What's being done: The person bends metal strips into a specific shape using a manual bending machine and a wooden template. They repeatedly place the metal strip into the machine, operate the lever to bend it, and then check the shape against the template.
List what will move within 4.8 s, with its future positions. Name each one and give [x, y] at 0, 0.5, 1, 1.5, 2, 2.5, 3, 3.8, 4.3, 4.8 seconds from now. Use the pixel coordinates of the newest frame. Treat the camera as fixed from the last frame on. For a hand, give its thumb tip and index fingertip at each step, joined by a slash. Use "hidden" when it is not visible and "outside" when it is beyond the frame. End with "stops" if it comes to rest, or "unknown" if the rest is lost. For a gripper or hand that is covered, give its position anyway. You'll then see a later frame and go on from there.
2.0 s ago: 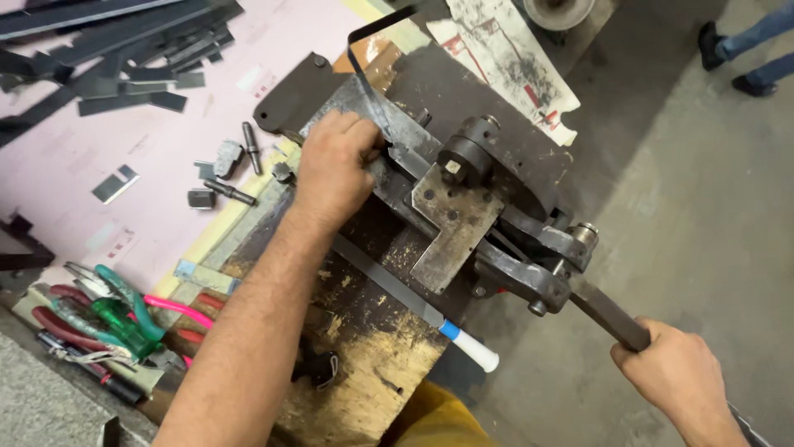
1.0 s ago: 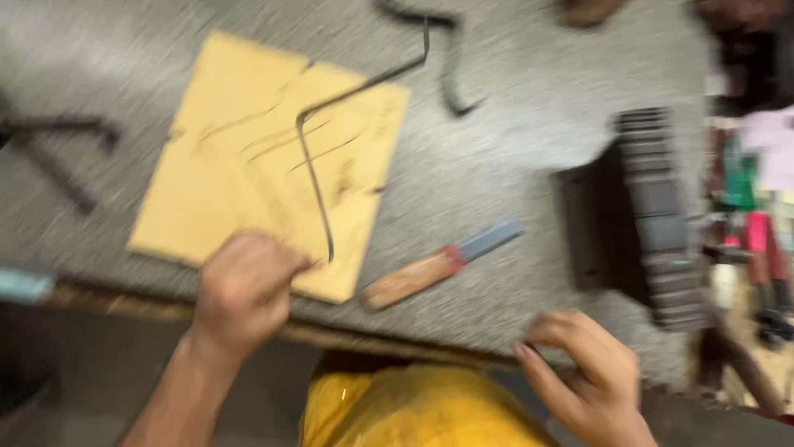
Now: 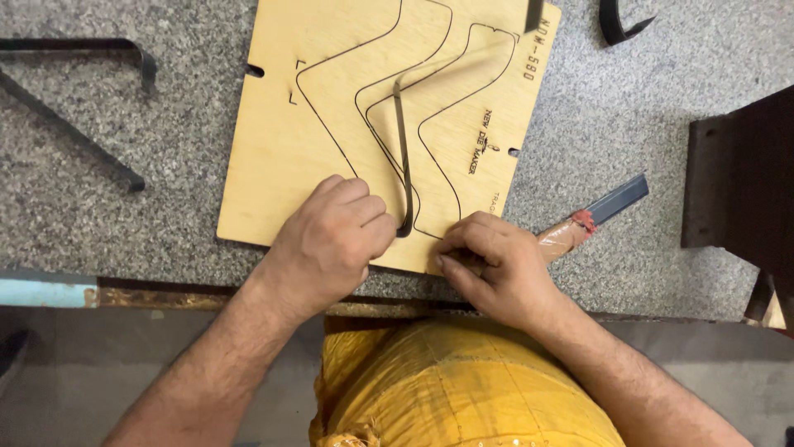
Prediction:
bent dark metal strip: [398, 89] [414, 81] [401, 83] [414, 83] [427, 86] [468, 94] [709, 198] outside outside [754, 387]
wooden template board: [390, 124] [390, 124] [383, 116] [387, 104] [420, 100] [525, 121] stops
left hand: [369, 237]/[372, 242] [383, 236]/[371, 234] [379, 229]/[370, 231] [380, 229]/[379, 228] [394, 241]/[409, 208] [452, 188]/[465, 186] [716, 255]/[733, 222] outside outside [779, 389]/[774, 384]
right hand: [444, 264]/[446, 250] [442, 253]/[440, 241] [435, 250]/[439, 236] [435, 240]/[434, 227] [455, 246]/[453, 227] [543, 292]/[547, 275] [774, 311]/[789, 305] [774, 354]/[786, 349] [725, 432]/[728, 431] outside

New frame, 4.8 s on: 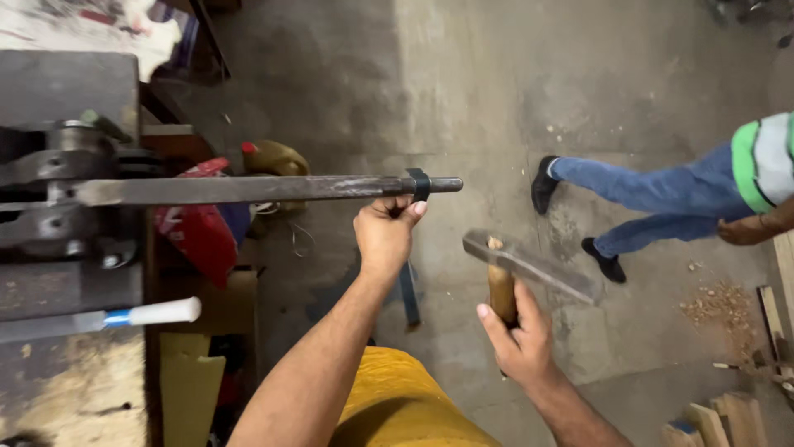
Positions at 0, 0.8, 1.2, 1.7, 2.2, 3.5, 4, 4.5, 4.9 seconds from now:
bent dark metal strip: [404, 267] [413, 275] [420, 279] [421, 278] [413, 278] outside outside outside outside
hammer with wooden handle: [502, 296] [490, 232] [483, 230] [508, 227] [489, 226] outside outside stops
left hand: [421, 204]/[412, 208] [438, 203]/[429, 199] [441, 206]/[428, 206] [441, 201]/[429, 204] [436, 198]/[423, 198] outside outside outside outside
right hand: [483, 309]/[500, 275] [476, 251]/[496, 207] [479, 257]/[494, 214] [492, 250]/[517, 205] [483, 253]/[501, 205] outside outside outside outside

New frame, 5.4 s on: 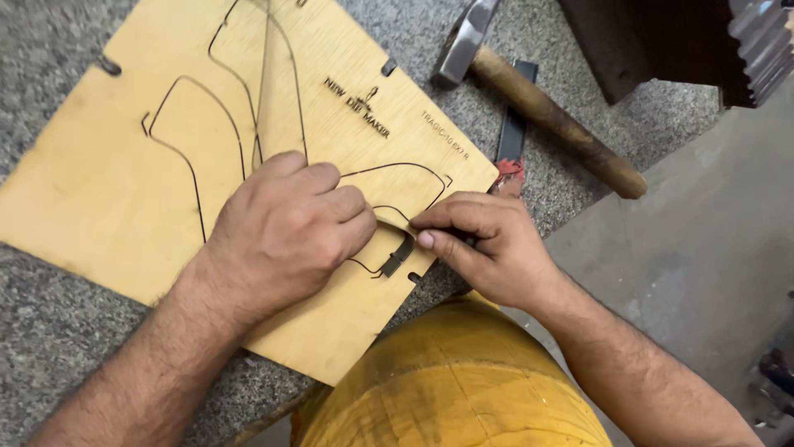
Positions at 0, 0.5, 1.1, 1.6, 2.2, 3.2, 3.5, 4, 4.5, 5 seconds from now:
bent dark metal strip: [263, 155] [267, 160] [263, 161] [265, 157] [267, 159] [276, 147] [311, 181] [730, 374] outside outside
left hand: [359, 228]/[353, 227] [360, 221]/[343, 232] [358, 223]/[348, 227] [360, 212]/[344, 221] [349, 220]/[341, 222] [354, 215]/[352, 219] [382, 251]/[378, 248] [722, 297]/[702, 268] outside outside
right hand: [424, 240]/[419, 225] [414, 245]/[409, 233] [413, 239]/[404, 227] [401, 245]/[402, 226] [405, 246]/[402, 229] [407, 246]/[409, 234] [446, 248]/[452, 240] outside outside [792, 195]/outside

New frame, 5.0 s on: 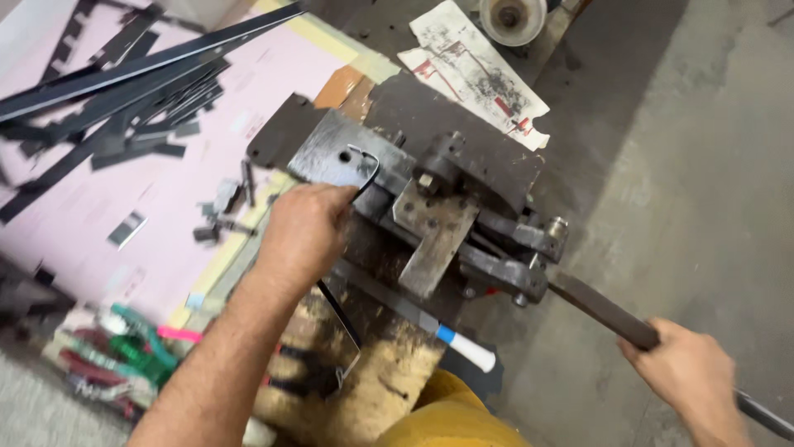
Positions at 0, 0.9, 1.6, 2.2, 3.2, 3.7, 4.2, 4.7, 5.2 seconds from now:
bent dark metal strip: [320, 281] [335, 257] [341, 258] [339, 255] [305, 249] [285, 400] outside outside outside
bending machine's long steel lever: [664, 348] [715, 361] [705, 367] [695, 346] [673, 307] [684, 382] hidden hidden hidden
left hand: [342, 212]/[352, 197] [345, 202]/[358, 174] [347, 196]/[355, 181] [347, 189]/[349, 194] [333, 192]/[355, 165] [357, 321]/[366, 271] outside outside outside
right hand: [623, 344]/[647, 345] [674, 363]/[684, 355] [667, 371]/[672, 358] [671, 361]/[676, 343] [649, 322]/[650, 311] [547, 323]/[566, 270] outside outside outside

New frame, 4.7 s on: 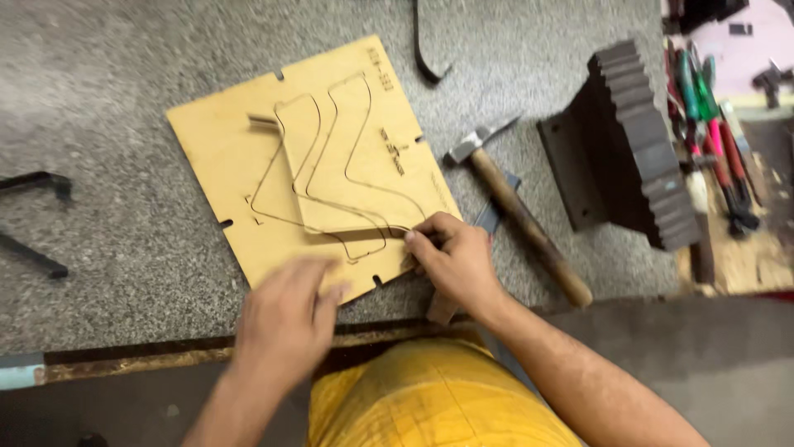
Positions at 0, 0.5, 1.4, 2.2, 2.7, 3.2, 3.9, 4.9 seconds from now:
bent dark metal strip: [308, 227] [319, 160] [313, 152] [319, 150] [504, 183] outside outside outside
left hand: [345, 289]/[337, 263] [333, 191]/[343, 195] [334, 187]/[326, 193] [340, 180]/[332, 187] [479, 221]/[486, 160] outside outside outside
right hand: [416, 235]/[419, 238] [396, 239]/[395, 234] [400, 237]/[397, 235] [398, 235]/[393, 226] [507, 231]/[490, 231] outside outside outside

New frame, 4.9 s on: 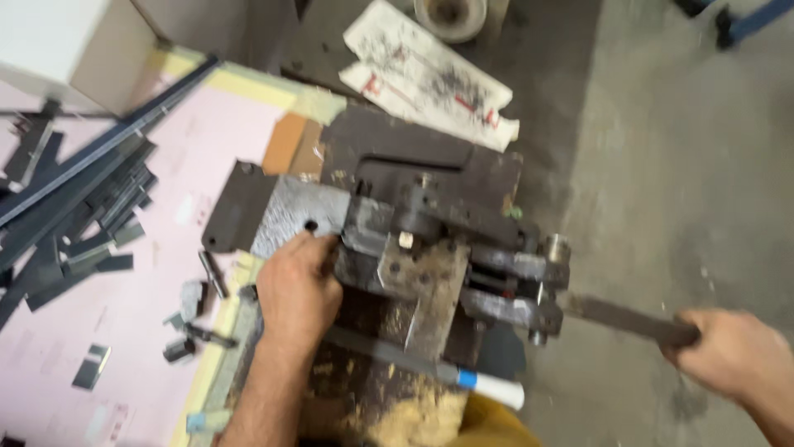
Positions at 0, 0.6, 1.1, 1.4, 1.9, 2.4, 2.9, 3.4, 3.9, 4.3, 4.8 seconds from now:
bent dark metal strip: [360, 168] [365, 173] [362, 184] [359, 178] [223, 243] outside outside outside outside outside outside
bending machine's long steel lever: [713, 340] [712, 341] [694, 330] [693, 316] [679, 375] hidden hidden hidden hidden hidden hidden
left hand: [325, 253]/[336, 236] [319, 256]/[332, 234] [320, 265]/[334, 239] [310, 275]/[331, 235] [267, 387]/[264, 347] outside outside outside outside outside outside
right hand: [663, 343]/[677, 343] [660, 333]/[669, 333] [656, 328]/[654, 323] [654, 324]/[649, 310] [572, 312]/[597, 273] outside outside outside outside outside outside

